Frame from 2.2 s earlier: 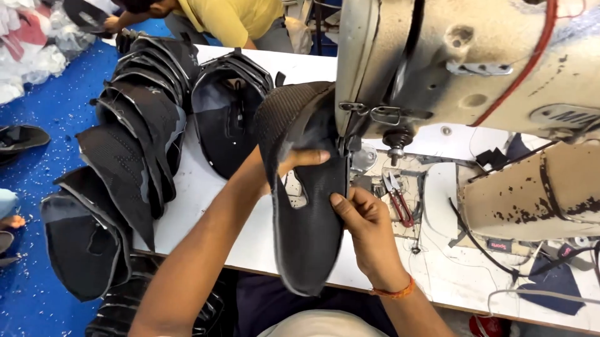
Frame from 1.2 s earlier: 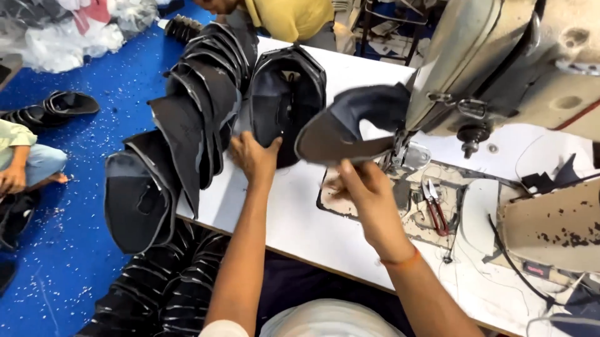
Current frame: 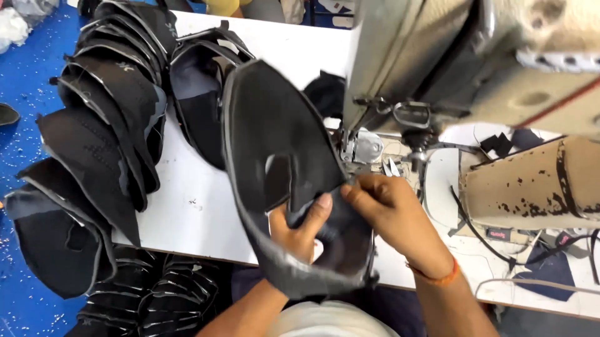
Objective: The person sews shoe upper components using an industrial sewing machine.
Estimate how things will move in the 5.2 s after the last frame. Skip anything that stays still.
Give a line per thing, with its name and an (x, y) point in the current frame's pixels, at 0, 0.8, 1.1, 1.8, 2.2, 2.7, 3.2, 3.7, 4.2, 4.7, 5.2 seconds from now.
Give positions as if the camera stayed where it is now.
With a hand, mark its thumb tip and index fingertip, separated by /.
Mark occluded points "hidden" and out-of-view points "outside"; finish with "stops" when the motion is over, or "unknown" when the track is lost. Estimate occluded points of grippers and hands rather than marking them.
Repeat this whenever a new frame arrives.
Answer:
black shoe upper: (292, 178) (315, 147) (315, 138) (326, 117) (314, 131) (306, 136) (322, 135) (319, 135) (311, 156) (311, 165) (302, 94)
left hand: (328, 199)/(326, 205) (329, 141)/(331, 93) (328, 120)/(335, 81) (332, 123)/(337, 78) (332, 113)/(347, 81) (315, 167)/(320, 168) (317, 144)/(324, 121) (322, 147)/(327, 133) (316, 148)/(315, 138) (334, 133)/(333, 97) (311, 104)/(306, 74)
right hand: (345, 191)/(361, 211) (344, 169)/(338, 190) (370, 166)/(361, 182) (432, 65)/(414, 67) (408, 140)/(390, 161) (351, 161)/(339, 169) (351, 184)/(343, 194) (340, 182)/(331, 201) (346, 190)/(339, 195) (344, 186)/(339, 207) (330, 158)/(326, 178)

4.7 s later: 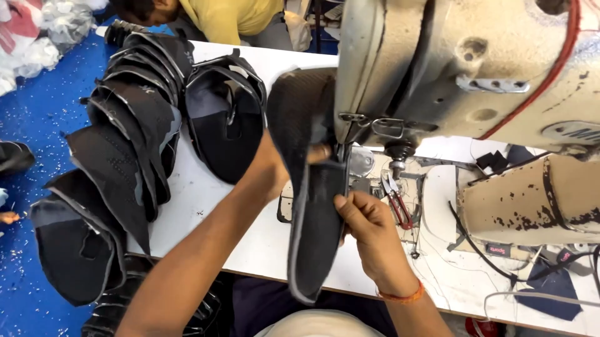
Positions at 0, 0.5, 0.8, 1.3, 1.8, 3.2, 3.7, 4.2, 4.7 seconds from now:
black shoe upper: (309, 178) (304, 118) (293, 150) (293, 150) (293, 150) (293, 150) (293, 150) (293, 150) (300, 114)
black shoe upper: (71, 251) (71, 251) (71, 251) (79, 238) (118, 230) (308, 174) (308, 168) (320, 168) (319, 159)
left hand: (331, 151)/(330, 121) (313, 125)/(309, 100) (188, 215)/(179, 208) (123, 180)/(106, 167) (104, 209)/(83, 200) (341, 189)/(336, 193) (342, 164)/(330, 162) (340, 177)/(343, 153) (332, 154)/(348, 155)
right hand: (339, 198)/(336, 217) (328, 173)/(324, 191) (295, 261)/(296, 261) (270, 274)/(278, 277) (274, 284)/(278, 280) (359, 189)/(350, 205) (352, 191)/(350, 212) (355, 183)/(347, 206) (392, 140)/(389, 142)

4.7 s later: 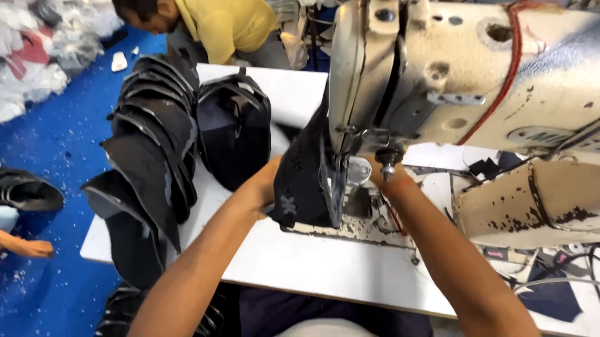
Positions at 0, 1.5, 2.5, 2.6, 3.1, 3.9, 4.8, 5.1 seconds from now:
black shoe upper: (305, 173) (322, 162) (302, 183) (305, 181) (297, 152) stops
black shoe upper: (142, 178) (142, 178) (142, 178) (142, 178) (142, 178) (164, 206) (295, 247) (293, 200)
left hand: (316, 168)/(332, 168) (310, 175)/(314, 164) (326, 157)/(327, 146) (328, 154)/(330, 138) (203, 189)/(187, 186) (176, 251)/(144, 228) (349, 321)/(348, 275) (332, 221)/(332, 238)
right hand: (375, 154)/(372, 155) (340, 199)/(337, 206) (332, 197)/(328, 216) (332, 200)/(328, 219) (324, 243)/(327, 253) (277, 318)/(280, 310) (355, 257)/(367, 270) (356, 219)/(354, 241)

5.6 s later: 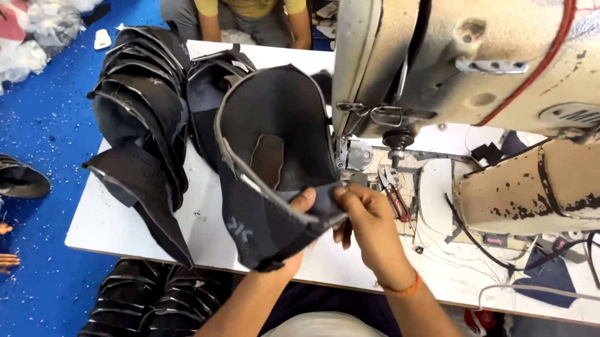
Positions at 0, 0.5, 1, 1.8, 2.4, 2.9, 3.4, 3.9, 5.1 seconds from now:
black shoe upper: (277, 168) (294, 142) (309, 145) (335, 168) (310, 164) (300, 165) (311, 140) (319, 142) (339, 178)
left hand: (309, 192)/(314, 202) (319, 162)/(312, 171) (344, 141)/(338, 137) (351, 170)/(357, 135) (335, 199)/(337, 181) (314, 172)/(324, 162) (327, 170)/(329, 144) (302, 155)/(312, 158) (320, 165)/(328, 144)
right hand: (341, 191)/(335, 212) (348, 173)/(341, 192) (344, 170)/(342, 186) (394, 130)/(390, 119) (424, 129)/(414, 143) (340, 205)/(332, 219) (350, 175)/(347, 196) (351, 177)/(341, 189) (344, 199)/(339, 196)

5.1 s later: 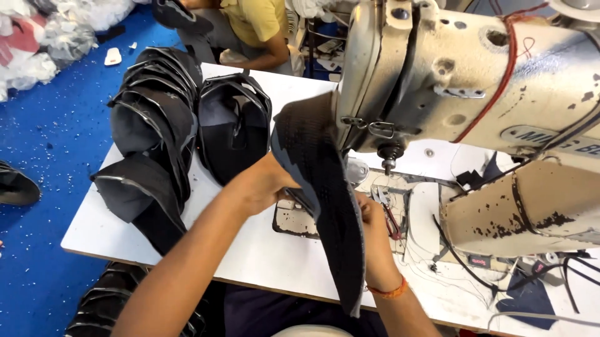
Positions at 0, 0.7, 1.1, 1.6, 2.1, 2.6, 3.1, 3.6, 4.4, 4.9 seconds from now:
black shoe upper: (323, 183) (308, 169) (281, 146) (281, 146) (281, 146) (281, 146) (281, 146) (281, 146) (293, 111) (296, 102)
black shoe upper: (141, 198) (141, 198) (141, 198) (140, 248) (321, 284) (312, 252) (296, 195) (308, 165) (317, 153) (318, 158)
left hand: (310, 178)/(318, 160) (325, 156)/(324, 125) (267, 183)/(244, 166) (148, 309)/(153, 311) (285, 311)/(272, 324) (295, 293)/(288, 250) (329, 200)/(327, 201) (331, 168)/(334, 167) (296, 162)/(315, 158) (310, 153)/(324, 141)
right hand: (330, 209)/(325, 207) (327, 196)/(322, 214) (314, 201)/(308, 213) (272, 244)/(292, 193) (352, 280)/(366, 258) (357, 268)/(367, 271) (344, 201)/(348, 221) (349, 196)/(344, 215) (370, 178)/(359, 195) (352, 162)/(355, 154)

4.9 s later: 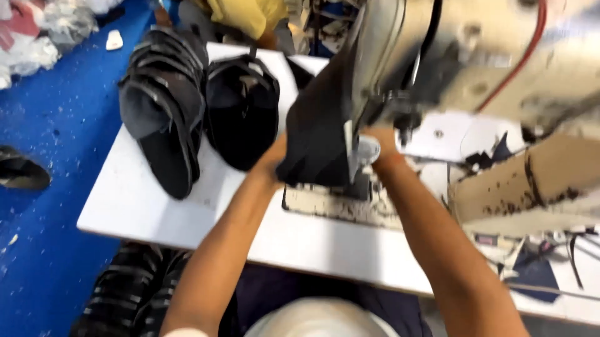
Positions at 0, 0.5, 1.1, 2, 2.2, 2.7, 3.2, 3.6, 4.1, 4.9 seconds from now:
black shoe upper: (300, 73) (397, 151) (336, 46) stops
black shoe upper: (323, 126) (334, 134) (317, 130) (321, 142) (323, 142) (323, 139) (318, 166) (312, 164) (307, 156) (309, 142)
left hand: (315, 121)/(329, 110) (321, 120)/(330, 107) (328, 130)/(341, 121) (318, 136)/(329, 138) (313, 145)/(321, 138) (324, 140)/(327, 133) (313, 153)/(319, 139) (332, 148)/(327, 117) (334, 128)/(332, 102) (150, 189)/(154, 169)
right hand: (357, 135)/(359, 128) (396, 115)/(398, 116) (368, 171)/(346, 198) (343, 180)/(338, 197) (347, 170)/(339, 185) (339, 183)/(337, 190) (342, 177)/(344, 192) (338, 177)/(335, 187) (332, 178)/(334, 194) (291, 262)/(292, 258)

